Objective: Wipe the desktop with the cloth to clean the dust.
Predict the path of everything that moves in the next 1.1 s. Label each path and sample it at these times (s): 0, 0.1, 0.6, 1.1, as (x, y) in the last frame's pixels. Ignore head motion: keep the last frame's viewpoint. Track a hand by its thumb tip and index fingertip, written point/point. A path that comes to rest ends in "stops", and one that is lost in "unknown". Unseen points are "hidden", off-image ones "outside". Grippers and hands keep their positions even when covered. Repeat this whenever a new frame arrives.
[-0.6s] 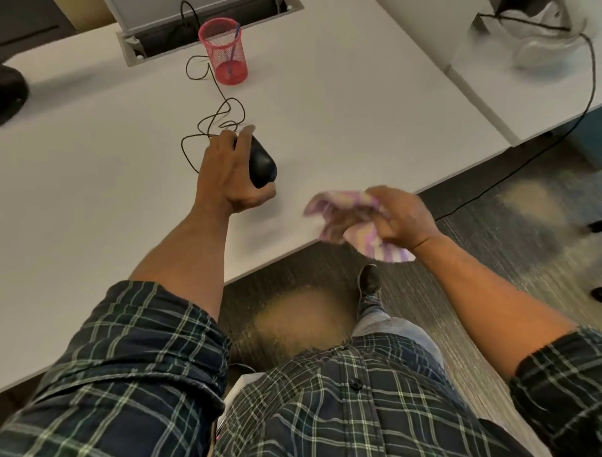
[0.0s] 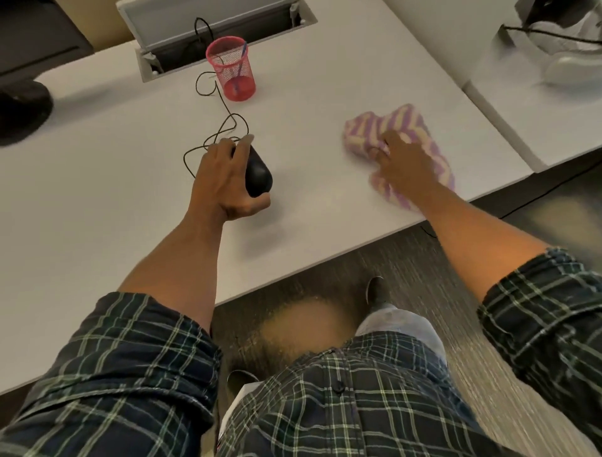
black wired computer mouse: (254, 172) (254, 166) (271, 175) (278, 191)
purple and cream striped cloth: (400, 153) (357, 178) (323, 283) (395, 132)
left hand: (268, 194)/(249, 140) (267, 189)/(247, 136) (284, 199)/(270, 148) (285, 217)/(275, 168)
right hand: (368, 159)/(374, 156) (333, 192)/(335, 182) (323, 309)/(321, 303) (391, 112)/(403, 116)

